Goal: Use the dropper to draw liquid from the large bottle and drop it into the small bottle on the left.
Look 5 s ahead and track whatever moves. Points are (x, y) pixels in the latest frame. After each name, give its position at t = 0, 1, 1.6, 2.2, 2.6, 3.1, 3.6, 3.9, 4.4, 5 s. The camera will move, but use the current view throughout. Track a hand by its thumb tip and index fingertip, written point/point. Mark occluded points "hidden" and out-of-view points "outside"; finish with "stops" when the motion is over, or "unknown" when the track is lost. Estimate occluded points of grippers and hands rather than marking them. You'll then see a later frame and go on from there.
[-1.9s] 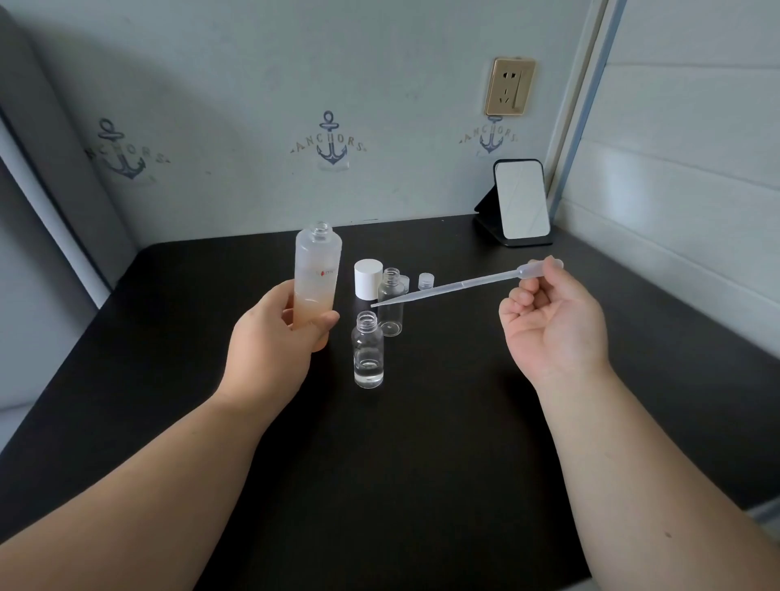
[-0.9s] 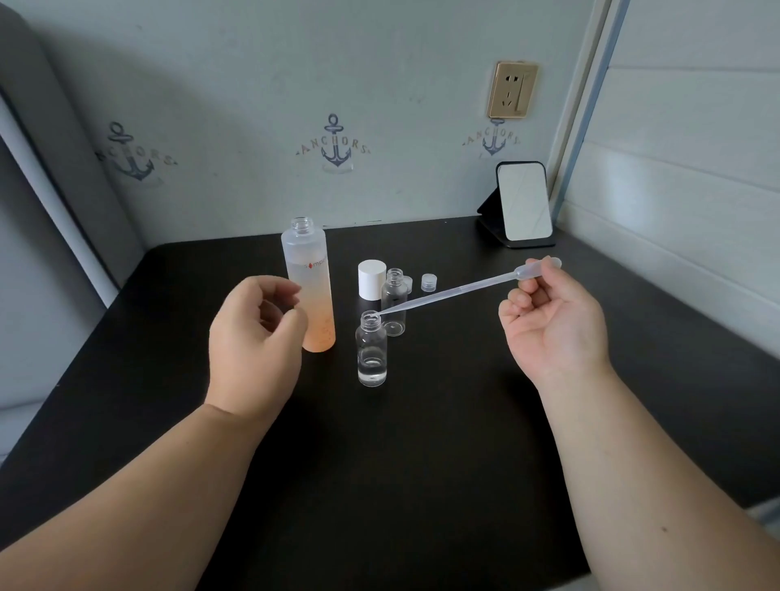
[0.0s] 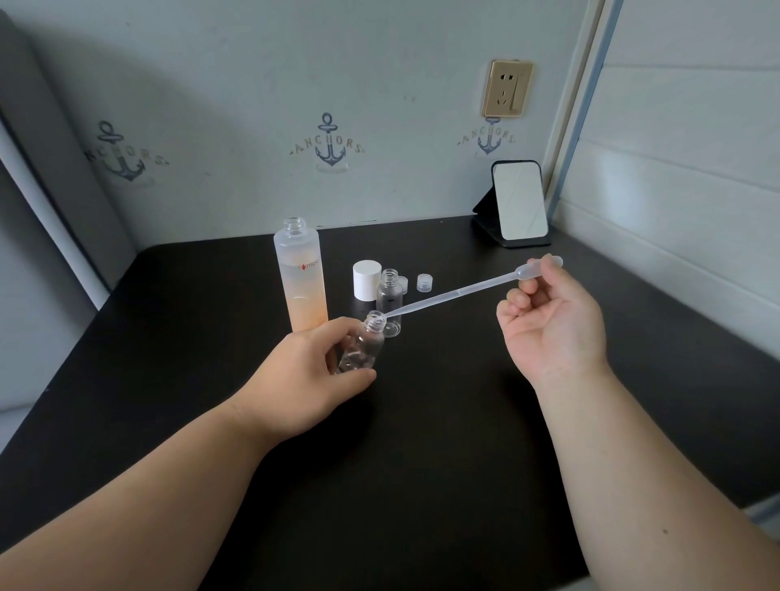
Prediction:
large frosted peach bottle: (302, 285) (302, 285) (302, 285) (302, 285) (305, 286) (330, 294) (326, 299) (332, 305) (340, 310) (341, 310)
translucent plastic dropper: (470, 289) (472, 288) (471, 288) (471, 283) (468, 275) (467, 253) (468, 264) (466, 270) (437, 283) (435, 282)
left hand: (374, 371)/(374, 345) (375, 373)/(376, 344) (385, 382)/(366, 352) (303, 300)/(274, 278) (327, 309)/(304, 290) (338, 322)/(334, 288) (324, 323)/(321, 286) (324, 329)/(321, 289) (330, 333)/(326, 291) (330, 332)/(326, 291)
right hand: (530, 259)/(529, 269) (536, 260)/(534, 269) (538, 261)/(531, 267) (536, 263)/(532, 268) (532, 262)/(524, 268) (535, 256)/(530, 260) (538, 258)/(529, 262) (530, 261)/(526, 265) (491, 268)/(477, 269) (491, 268)/(479, 264)

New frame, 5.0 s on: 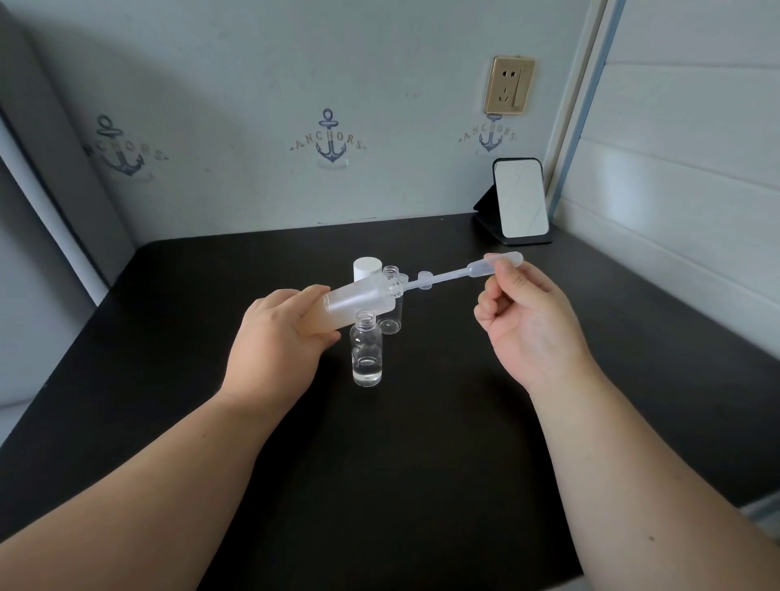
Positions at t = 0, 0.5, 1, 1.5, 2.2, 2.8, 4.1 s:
large frosted peach bottle: (341, 307) (335, 304) (322, 285) (306, 283) stops
translucent plastic dropper: (436, 279) (467, 271) (474, 273) (466, 284) (467, 285) (467, 284) (470, 290)
left hand: (330, 329)/(327, 287) (326, 329)/(319, 284) (330, 313)/(325, 295) (330, 308)/(299, 282) (300, 311)/(303, 286) (383, 368)/(376, 332) (369, 370)/(380, 339)
right hand: (493, 265)/(481, 261) (537, 253)/(523, 260) (543, 260)/(540, 265) (532, 258)/(525, 268) (528, 259)/(523, 267) (529, 259)/(525, 269) (537, 260)/(531, 269)

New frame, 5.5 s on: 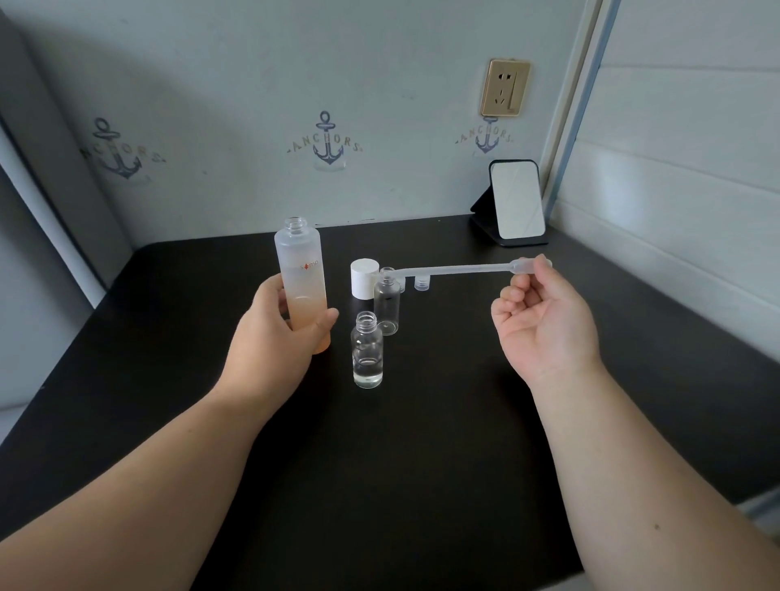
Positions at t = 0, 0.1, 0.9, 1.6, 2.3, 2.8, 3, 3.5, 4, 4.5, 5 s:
large frosted peach bottle: (303, 285) (303, 285) (327, 292) (339, 307) (341, 311) (336, 310) (330, 304) (316, 287) (308, 287) stops
translucent plastic dropper: (466, 269) (465, 267) (462, 258) (449, 278) (425, 289) (462, 279) (471, 274) (464, 285) stops
left hand: (331, 309)/(295, 275) (327, 308)/(301, 283) (329, 321)/(323, 278) (328, 332)/(326, 284) (328, 334)/(328, 286) (324, 334)/(321, 286) (324, 326)/(315, 280) (332, 313)/(312, 283) (328, 304)/(298, 276) (331, 332)/(346, 314) (376, 368)/(371, 345)
right hand: (527, 260)/(516, 268) (526, 259)/(514, 267) (532, 254)/(514, 261) (509, 261)/(496, 263) (481, 270)/(468, 270) (532, 255)/(516, 262) (543, 261)/(530, 268) (534, 258)/(523, 266) stops

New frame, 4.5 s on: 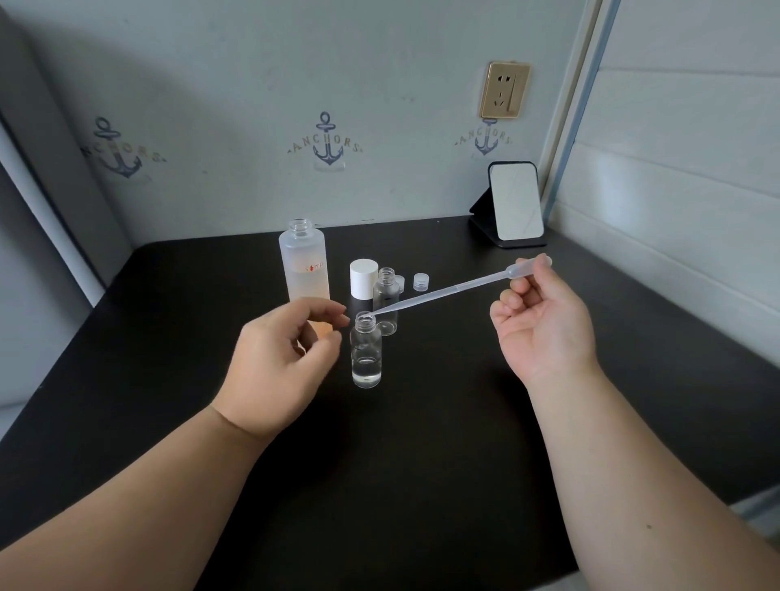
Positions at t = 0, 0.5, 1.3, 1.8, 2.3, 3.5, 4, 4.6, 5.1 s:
large frosted peach bottle: (307, 281) (307, 281) (307, 281) (307, 281) (307, 281) (315, 288) (322, 293) (332, 305) (339, 309)
translucent plastic dropper: (462, 288) (464, 286) (463, 292) (466, 291) (462, 283) (459, 260) (459, 260) (455, 273) (421, 286)
left hand: (330, 331)/(345, 314) (374, 367)/(370, 345) (363, 370)/(369, 344) (368, 368)/(371, 342) (382, 377)/(374, 335) (333, 311)/(319, 276) (325, 317)/(320, 279) (325, 330)/(323, 283) (329, 330)/(327, 282)
right hand: (529, 255)/(516, 268) (530, 255)/(519, 268) (527, 262)/(526, 271) (527, 263)/(526, 271) (529, 259)/(518, 270) (529, 259)/(515, 265) (529, 258)/(513, 263) (519, 262)/(517, 265) (475, 271)/(462, 272)

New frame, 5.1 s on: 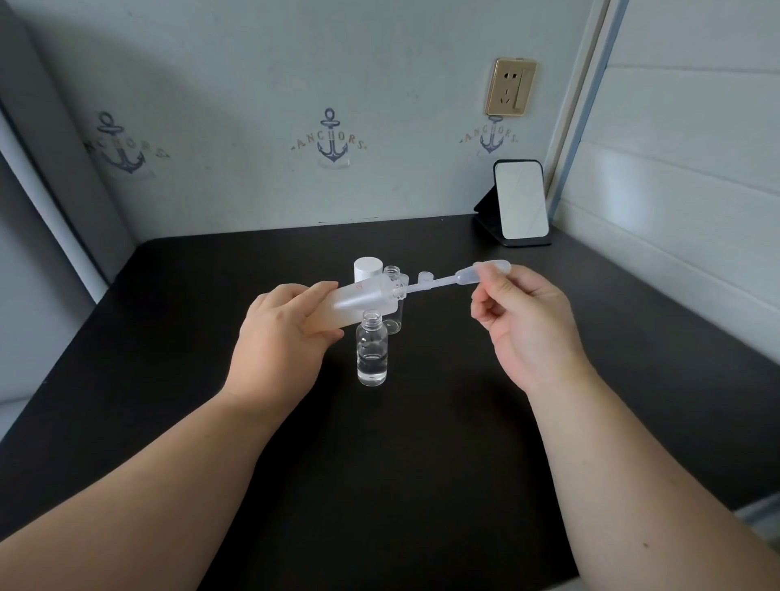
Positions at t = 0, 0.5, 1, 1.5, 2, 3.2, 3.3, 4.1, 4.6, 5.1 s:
large frosted peach bottle: (344, 307) (343, 307) (335, 302) (324, 283) (314, 285) stops
translucent plastic dropper: (427, 285) (426, 287) (468, 271) (474, 272) (470, 288) stops
left hand: (333, 328)/(331, 280) (333, 329)/(331, 280) (328, 326)/(322, 278) (330, 310)/(321, 285) (336, 307)/(302, 275) (386, 372)/(377, 333) (383, 370)/(379, 336) (376, 372)/(379, 339) (376, 372)/(379, 338) (386, 376)/(384, 342)
right hand: (482, 270)/(469, 271) (483, 272)/(469, 268) (539, 257)/(523, 263) (545, 260)/(534, 270) (535, 259)/(525, 274) (531, 264)/(528, 271) (534, 262)/(528, 272) (533, 259)/(531, 269) (536, 260)/(535, 267) (541, 260)/(528, 268)

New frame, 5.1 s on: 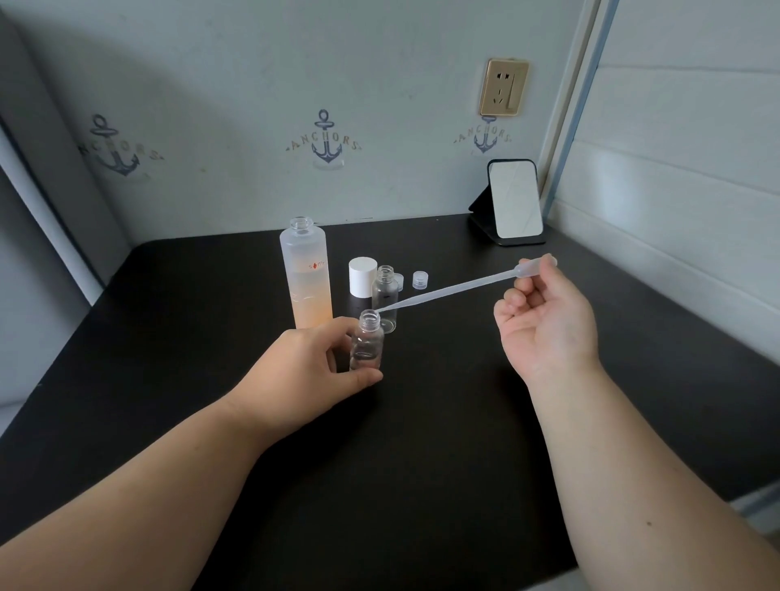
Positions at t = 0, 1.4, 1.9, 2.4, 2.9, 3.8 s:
large frosted peach bottle: (308, 285) (310, 287) (329, 291) (324, 299) (337, 306) (334, 306)
translucent plastic dropper: (467, 286) (461, 268) (462, 256) (462, 265) (426, 281) (441, 277)
left hand: (380, 375)/(378, 341) (330, 307)/(306, 276) (335, 317)/(332, 277) (320, 321)/(312, 279) (327, 328)/(322, 282) (327, 330)/(320, 284)
right hand: (533, 258)/(520, 266) (523, 261)/(514, 268) (528, 256)/(515, 261) (528, 256)/(517, 262) (478, 269)/(469, 267) (503, 260)/(487, 261)

